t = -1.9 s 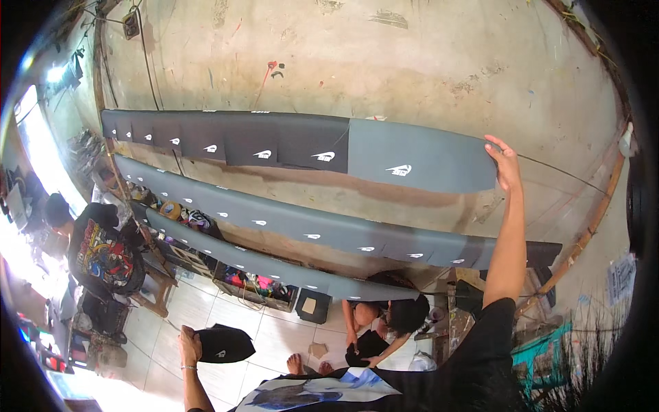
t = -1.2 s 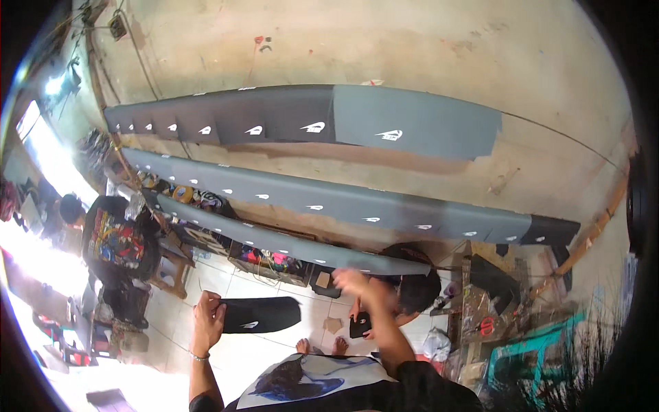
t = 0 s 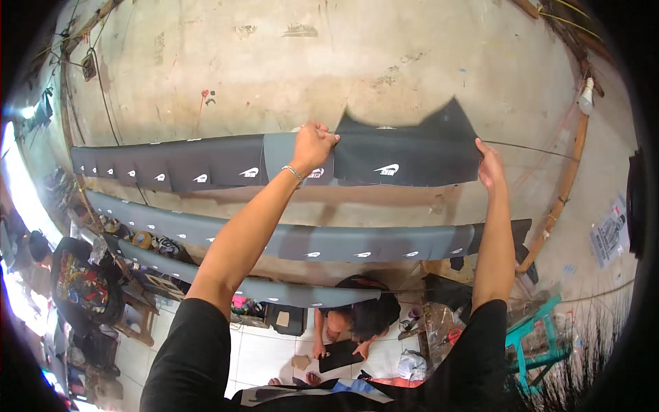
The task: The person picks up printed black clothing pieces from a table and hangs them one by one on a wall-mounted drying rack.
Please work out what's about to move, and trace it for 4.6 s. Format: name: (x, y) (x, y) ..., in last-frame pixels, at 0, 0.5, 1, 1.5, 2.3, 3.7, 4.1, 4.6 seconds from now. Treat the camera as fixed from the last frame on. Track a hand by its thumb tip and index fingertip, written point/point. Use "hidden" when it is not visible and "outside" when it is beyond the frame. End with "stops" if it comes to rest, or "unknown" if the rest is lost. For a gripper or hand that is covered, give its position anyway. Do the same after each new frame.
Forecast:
black printed fabric piece: (406, 149) (394, 157) stops
left hand: (335, 135)/(323, 131) (312, 196)/(310, 190) (96, 411)/(92, 402) unknown
right hand: (476, 138)/(469, 140) (482, 157)/(478, 157) (228, 360)/(227, 358) (183, 378)/(185, 379) (84, 371)/(86, 373) unknown

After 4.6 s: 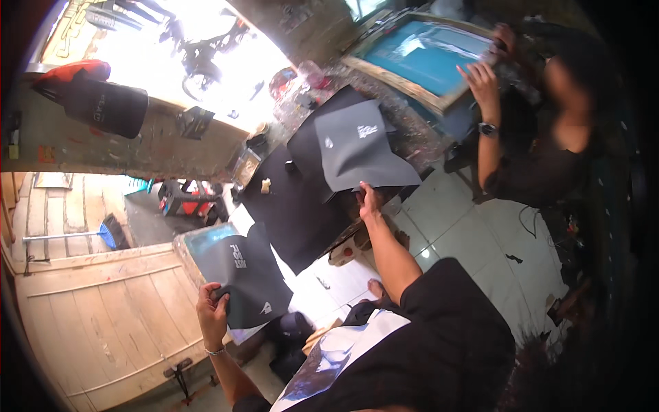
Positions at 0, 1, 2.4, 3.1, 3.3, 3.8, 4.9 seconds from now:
gray printed fabric piece: (245, 278) (478, 328) (579, 353) (578, 337) (579, 331) (579, 331) (581, 348)
gray printed fabric piece: (360, 147) outside hidden hidden hidden hidden hidden
left hand: (226, 293)/(221, 287) (484, 353)/(489, 342) (566, 374)/(571, 362) (585, 335)/(584, 333) (585, 330)/(584, 328) (584, 332)/(583, 330) (586, 348)/(586, 345)
right hand: (363, 182)/(366, 183) outside unknown

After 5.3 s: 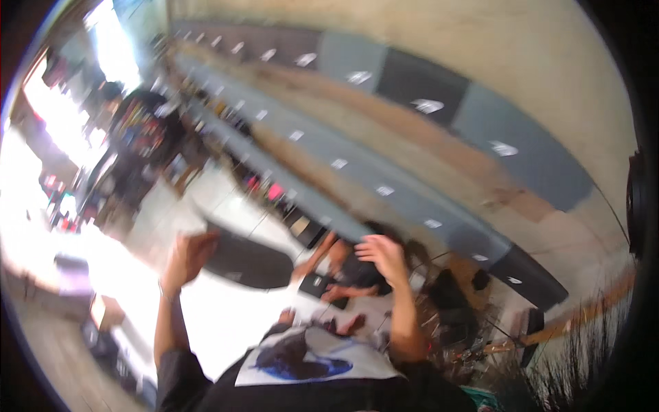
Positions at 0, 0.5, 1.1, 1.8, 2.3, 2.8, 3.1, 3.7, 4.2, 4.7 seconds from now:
gray printed fabric piece: (247, 261) (242, 261) (590, 183) (566, 200) stops
left hand: (212, 246)/(216, 234) (158, 253)/(152, 234) (560, 125)/(558, 108) (456, 208)/(459, 196) (68, 340)/(60, 335) (33, 287)/(27, 283) (15, 237)/(17, 236) (56, 214)/(57, 213) (82, 269)/(83, 272) (77, 226)/(77, 228)
right hand: (381, 243)/(374, 244) (324, 260)/(321, 249) (631, 222)/(628, 216) (602, 289)/(606, 287) (215, 248)/(216, 242) (127, 261)/(129, 257) (116, 251)/(119, 247) (111, 217)/(114, 219) (105, 182)/(111, 187) (108, 178)/(111, 179)

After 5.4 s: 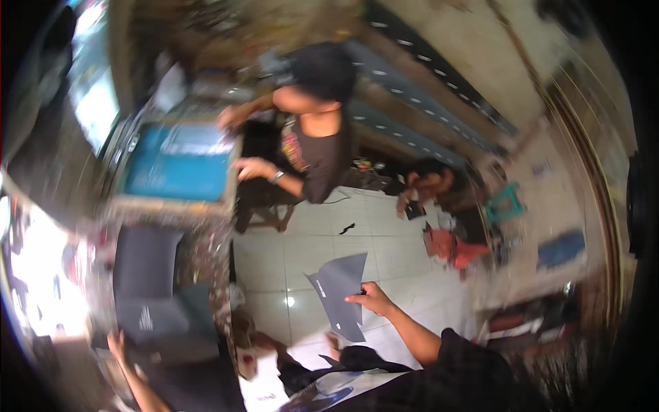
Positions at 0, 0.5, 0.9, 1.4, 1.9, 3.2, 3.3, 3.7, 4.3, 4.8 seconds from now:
gray printed fabric piece: (340, 295) (444, 297) (511, 307) (516, 293) (525, 259) (533, 140) (532, 134) (518, 140) stops
gray printed fabric piece: (165, 324) (185, 299) (413, 308) (448, 247) (465, 211) (466, 197) (466, 197) (477, 194) (482, 194) (480, 189)
left hand: (123, 328)/(114, 326) (190, 277)/(176, 270) (423, 260)/(415, 258) (455, 220)/(451, 220) (467, 195)/(467, 194) (461, 192)/(459, 193) (461, 194)/(459, 195) (473, 190)/(470, 189) (477, 188)/(475, 187) (476, 184)/(474, 184)
right hand: (350, 295)/(352, 295) (426, 293)/(427, 284) (483, 303)/(484, 296) (502, 306)/(504, 302) (518, 271)/(518, 271) (548, 144)/(547, 142) (546, 140)/(545, 138) (530, 139)/(530, 136) (532, 131)/(531, 128) (529, 138)/(529, 137)

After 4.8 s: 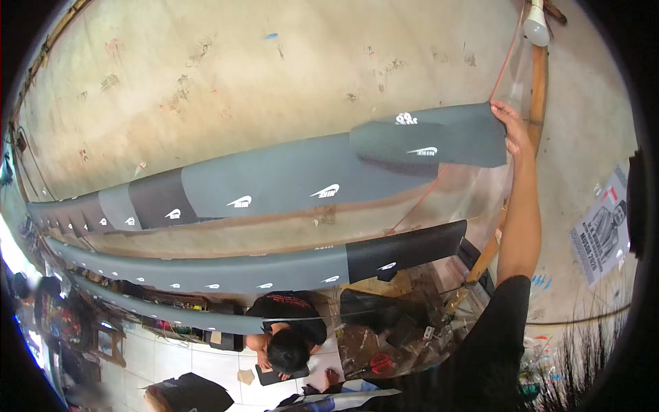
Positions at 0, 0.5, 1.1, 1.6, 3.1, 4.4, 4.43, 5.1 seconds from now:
gray printed fabric piece: (432, 139) (414, 154) (434, 148) (423, 168) (156, 387) (383, 292) (410, 252) (431, 147)
gray printed fabric piece: (194, 394) (186, 404) (193, 400) (193, 401) (153, 403) (177, 370) (178, 369) (169, 380)
right hand: (492, 106)/(488, 101) (486, 107)/(482, 102) (492, 107)/(490, 101) (487, 123)/(484, 113) (129, 354)/(125, 347) (460, 205)/(456, 191) (497, 154)/(490, 144) (496, 110)/(489, 99)

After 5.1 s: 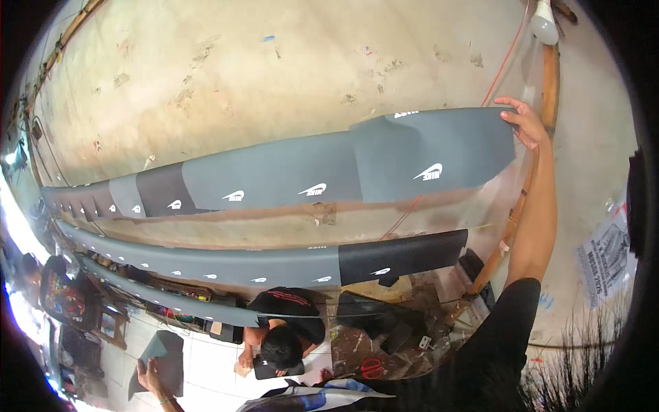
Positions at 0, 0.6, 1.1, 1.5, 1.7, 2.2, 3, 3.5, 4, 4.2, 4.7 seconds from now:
gray printed fabric piece: (162, 363) (173, 368) (166, 394) outside hidden hidden hidden hidden hidden hidden hidden
left hand: (149, 361)/(139, 358) (149, 365)/(145, 361) (137, 398)/(135, 392) unknown
right hand: (500, 114)/(494, 103) (499, 118)/(496, 112) (272, 273)/(269, 267) outside outside unknown

